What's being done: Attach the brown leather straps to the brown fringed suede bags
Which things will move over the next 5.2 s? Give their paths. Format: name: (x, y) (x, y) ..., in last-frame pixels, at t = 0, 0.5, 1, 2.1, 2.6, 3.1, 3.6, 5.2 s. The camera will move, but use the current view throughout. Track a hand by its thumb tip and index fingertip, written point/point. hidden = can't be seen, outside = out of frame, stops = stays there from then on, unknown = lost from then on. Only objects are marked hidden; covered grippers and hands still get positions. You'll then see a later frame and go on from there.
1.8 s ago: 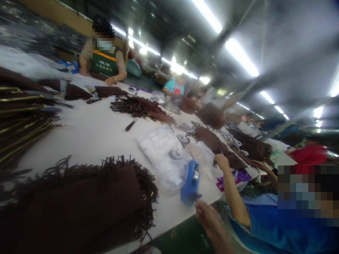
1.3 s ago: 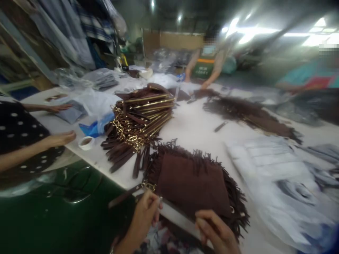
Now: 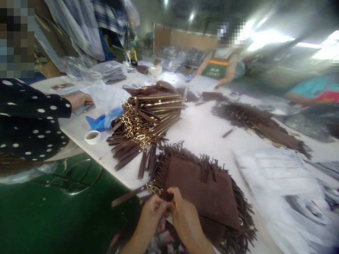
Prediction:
brown leather strap in clear sleeve: (167, 212) (162, 224) (164, 226) (165, 228) (165, 232) (164, 233) (161, 241) (177, 190)
left hand: (168, 202)/(164, 209) (166, 202)/(166, 211) (167, 208)/(165, 211) (166, 212)/(165, 211) (169, 211)/(171, 214) (169, 213)/(173, 216) (175, 215)/(175, 219) unknown
right hand: (172, 204)/(168, 195) (175, 211)/(172, 215) (168, 220)/(166, 211) (169, 220)/(166, 213) (170, 220)/(169, 219) (170, 220)/(176, 225) (175, 221)/(173, 218) (203, 200)/(205, 209)

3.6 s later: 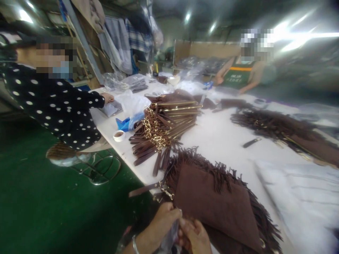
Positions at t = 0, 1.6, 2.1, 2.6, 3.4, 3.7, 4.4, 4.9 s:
brown leather strap in clear sleeve: (171, 236) (190, 194) stops
clear plastic sleeve: hidden hidden hidden outside outside outside (187, 229) (165, 208)
stack of brown fringed suede bags: (216, 202) hidden (221, 177) stops
right hand: (184, 219)/(183, 218) (216, 206)/(217, 216) outside outside outside outside unknown

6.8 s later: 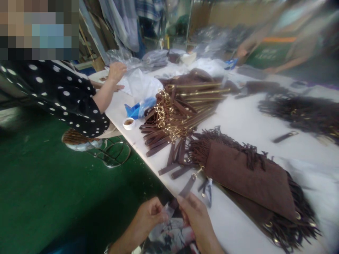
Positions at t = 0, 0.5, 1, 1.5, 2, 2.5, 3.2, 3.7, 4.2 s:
brown leather strap with gold clasp: (180, 197) (182, 196) (177, 197) (176, 202) (184, 194) (190, 187) (185, 184) (187, 180) (191, 178)
clear plastic sleeve: (167, 212) (171, 209) (166, 207) (168, 214) (185, 196) (192, 188) (187, 185) (188, 180) (194, 178)
left hand: (169, 215)/(161, 214) (173, 206)/(175, 208) (166, 206)/(164, 211) (174, 199)/(176, 204) (185, 187)/(186, 184) (192, 178)/(194, 179) (192, 190)/(191, 178) (191, 185)/(192, 176) (196, 182)/(199, 173)
right hand: (180, 195)/(181, 206) (178, 197)/(181, 207) (192, 181)/(190, 190) (194, 182)/(193, 191) (196, 183)/(193, 194) (198, 189)/(192, 191) (209, 184)/(199, 173) (204, 180)/(202, 180) (203, 174)/(202, 176)

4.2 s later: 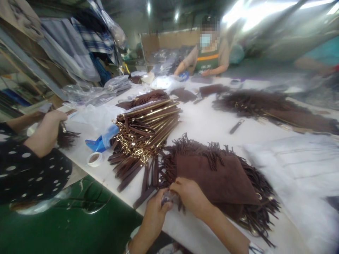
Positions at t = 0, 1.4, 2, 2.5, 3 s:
brown leather strap with gold clasp: (166, 199) (176, 196) (171, 200) (165, 224) (164, 232)
clear plastic sleeve: (166, 200) (175, 198) (171, 201) (163, 231) (163, 238)
left hand: (169, 204)/(171, 191) (175, 195)/(177, 188) (174, 205)/(172, 188) (175, 198)/(171, 200) (173, 208)/(171, 211)
right hand: (174, 192)/(174, 194) (182, 195)/(176, 190) (182, 192)/(180, 192) (186, 193)/(181, 191) (177, 211)/(176, 218)

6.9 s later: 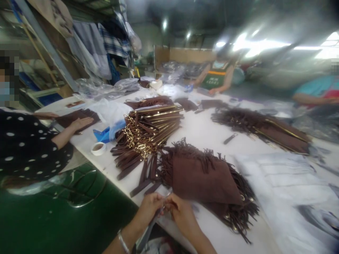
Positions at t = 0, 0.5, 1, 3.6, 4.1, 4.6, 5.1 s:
brown leather strap with gold clasp: (150, 226) (150, 225) (154, 223) hidden hidden (165, 209) (152, 228)
left hand: (167, 201)/(166, 204) (164, 210)/(165, 205) (166, 199)/(165, 208) unknown
right hand: (170, 206)/(165, 208) (170, 208)/(164, 208) (169, 207)/(165, 195) unknown

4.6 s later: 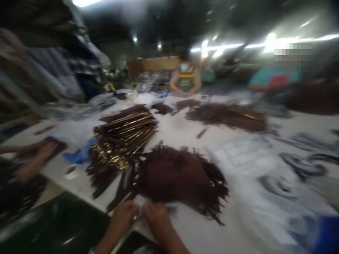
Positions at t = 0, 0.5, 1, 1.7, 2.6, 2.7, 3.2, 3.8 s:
brown leather strap with gold clasp: (137, 217) (122, 242) (125, 232) (124, 245) (125, 245) (124, 245) (119, 248) (116, 251)
clear plastic sleeve: hidden (121, 245) (124, 234) (122, 249) (124, 249) (123, 249) (118, 251) outside
left hand: (141, 201)/(140, 207) (135, 212)/(133, 216) (136, 208)/(136, 214) (138, 213)/(140, 217) (139, 209)/(138, 217) (140, 211)/(137, 219) stops
right hand: (146, 212)/(147, 212) (146, 215)/(142, 217) (145, 211)/(141, 214) (145, 216)/(140, 215) (145, 216)/(141, 216) (146, 216)/(140, 215) (156, 237)/(151, 221) (160, 222)/(161, 211)

